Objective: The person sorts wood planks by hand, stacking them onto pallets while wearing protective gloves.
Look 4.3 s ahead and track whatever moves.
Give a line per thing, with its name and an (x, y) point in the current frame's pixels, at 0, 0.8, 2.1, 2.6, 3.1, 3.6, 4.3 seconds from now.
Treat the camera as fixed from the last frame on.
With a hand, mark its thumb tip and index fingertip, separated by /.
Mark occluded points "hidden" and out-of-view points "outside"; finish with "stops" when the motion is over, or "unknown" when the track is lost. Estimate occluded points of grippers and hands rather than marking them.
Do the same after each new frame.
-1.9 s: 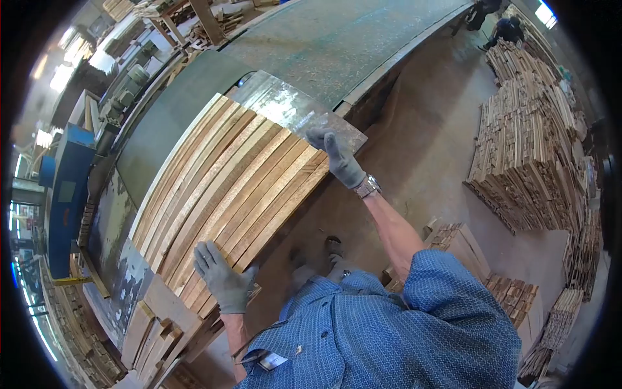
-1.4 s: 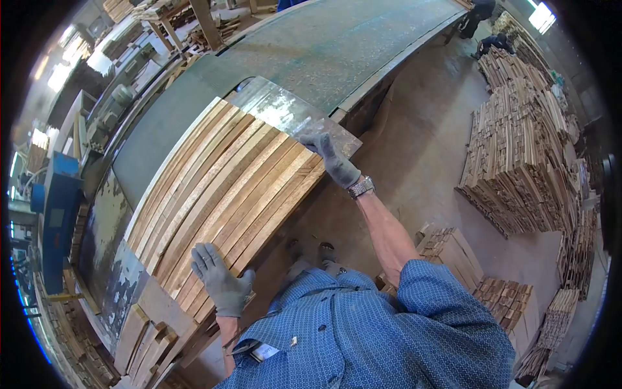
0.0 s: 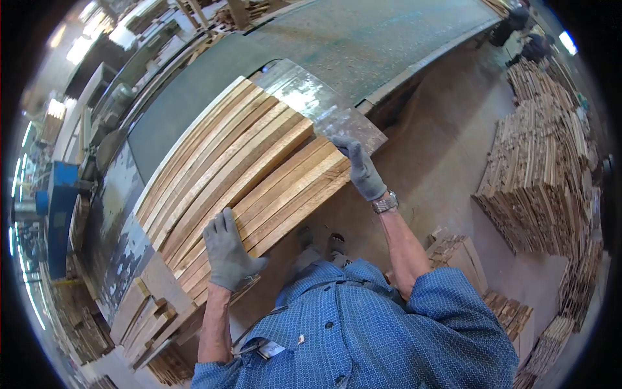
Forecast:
bundle of wooden planks: (274, 207) (274, 246) (427, 154) (442, 166) (441, 180) (445, 194) (439, 220)
bundle of wooden planks: (229, 179) (229, 179) (229, 179) (240, 181) (241, 180) (243, 174) (246, 173)
left hand: (259, 256)/(229, 210) (273, 275)/(252, 228) (177, 258)/(147, 250) (143, 245)/(155, 241) (150, 238)/(160, 246) (194, 252)/(160, 227) (231, 226)/(194, 188)
right hand: (353, 147)/(332, 141) (393, 152)/(369, 157) (452, 165)/(423, 160) (468, 175)/(456, 162) (464, 191)/(462, 178) (469, 205)/(461, 192) (460, 224)/(451, 214)

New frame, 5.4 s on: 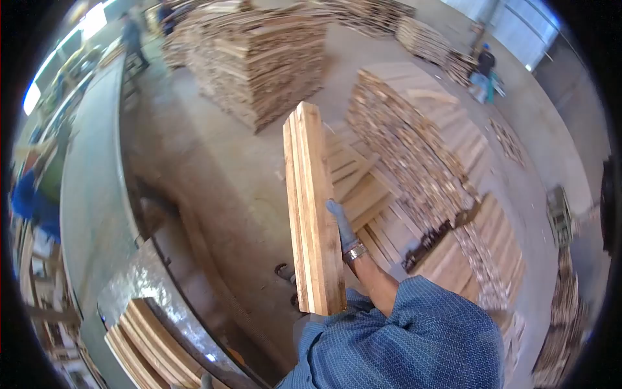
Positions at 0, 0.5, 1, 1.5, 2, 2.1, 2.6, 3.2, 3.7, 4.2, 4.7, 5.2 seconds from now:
bundle of wooden planks: (313, 211) (436, 291) (488, 325) (502, 365) (498, 342) (493, 337) (474, 321) (468, 312) stops
bundle of wooden planks: (180, 355) (272, 312) (368, 248) (453, 315) (474, 323) (474, 324) (469, 329) (469, 325) (475, 320) (486, 322) (490, 331) (492, 325)

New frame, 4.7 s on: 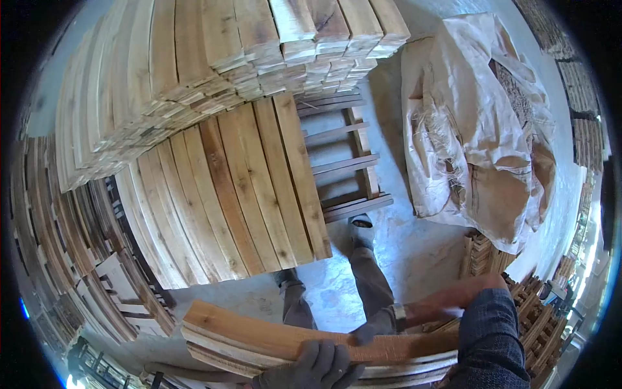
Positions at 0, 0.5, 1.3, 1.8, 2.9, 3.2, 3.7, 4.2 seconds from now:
bundle of wooden planks: (316, 352) (365, 221) (332, 175) (324, 171) (317, 175) stops
left hand: (340, 372)/(363, 360) (375, 283)/(405, 271) (350, 256)/(354, 253) (334, 248)/(338, 241) (295, 287)/(300, 279) (248, 361)/(251, 355) outside outside
right hand: (367, 346)/(342, 349) (404, 260)/(378, 252) (336, 185)/(334, 171) (324, 176)/(324, 163) (323, 157)/(328, 166) (370, 259)/(363, 253) outside outside

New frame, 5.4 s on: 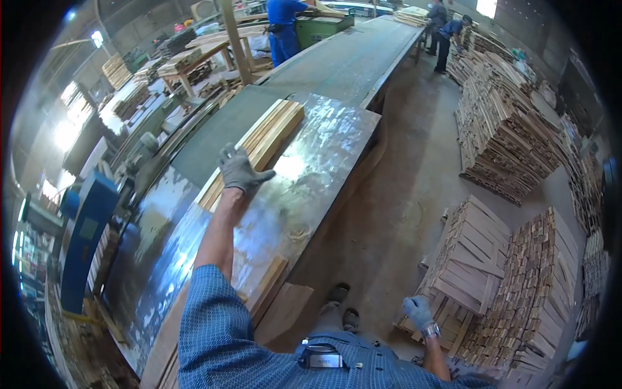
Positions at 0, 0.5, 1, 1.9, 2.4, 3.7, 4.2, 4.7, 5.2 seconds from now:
bundle of wooden planks with pale edge: (251, 151) (256, 148) (275, 144) outside outside outside outside stops
left hand: (273, 175)/(241, 149) (263, 166)/(240, 146) (344, 160)/(338, 142) (407, 388)/outside outside outside outside outside outside
right hand: (406, 299)/(405, 302) (391, 328)/(400, 323) (398, 323)/(397, 330) outside unknown

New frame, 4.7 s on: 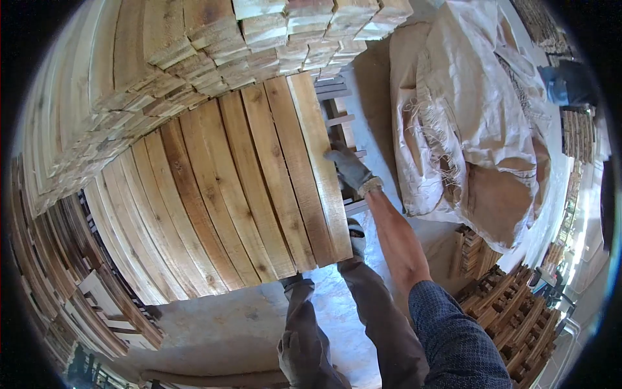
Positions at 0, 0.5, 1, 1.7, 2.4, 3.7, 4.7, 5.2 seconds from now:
left hand: (318, 343)/(296, 334) (317, 346)/(303, 345) outside outside outside outside outside outside
right hand: (320, 156)/(319, 149) (317, 146)/(321, 136) (413, 357)/(405, 351) outside outside outside outside outside

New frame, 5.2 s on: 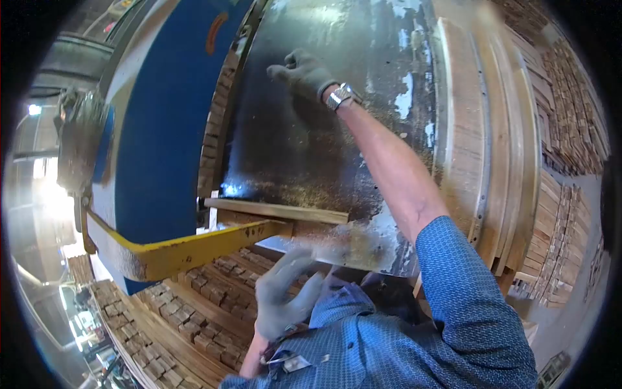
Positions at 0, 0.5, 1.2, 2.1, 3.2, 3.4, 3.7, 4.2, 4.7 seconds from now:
row of cut wooden planks: (216, 122) (216, 122) (230, 89) (233, 93) (331, 135) (335, 143) (352, 129) (329, 125) (349, 122)
long wooden plank: hidden hidden hidden (229, 56) (320, 48) (331, 51) (326, 50) (326, 44) (420, 59)
left hand: (314, 275)/(311, 259) (262, 137)/(236, 145) (191, 144)/(192, 173) (213, 150)/(212, 180) (440, 221)/(410, 221) (456, 256)/(415, 239) (418, 282)/(403, 258) (381, 229)/(380, 192) (389, 237)/(386, 193)
right hand: (269, 73)/(290, 62) (245, 83)/(228, 62) (225, 60)/(244, 39) (232, 68)/(241, 54) (393, 74)/(389, 56) (414, 81)/(410, 66) (398, 65)/(403, 64) (406, 55)/(417, 54) (557, 121)/(562, 119)

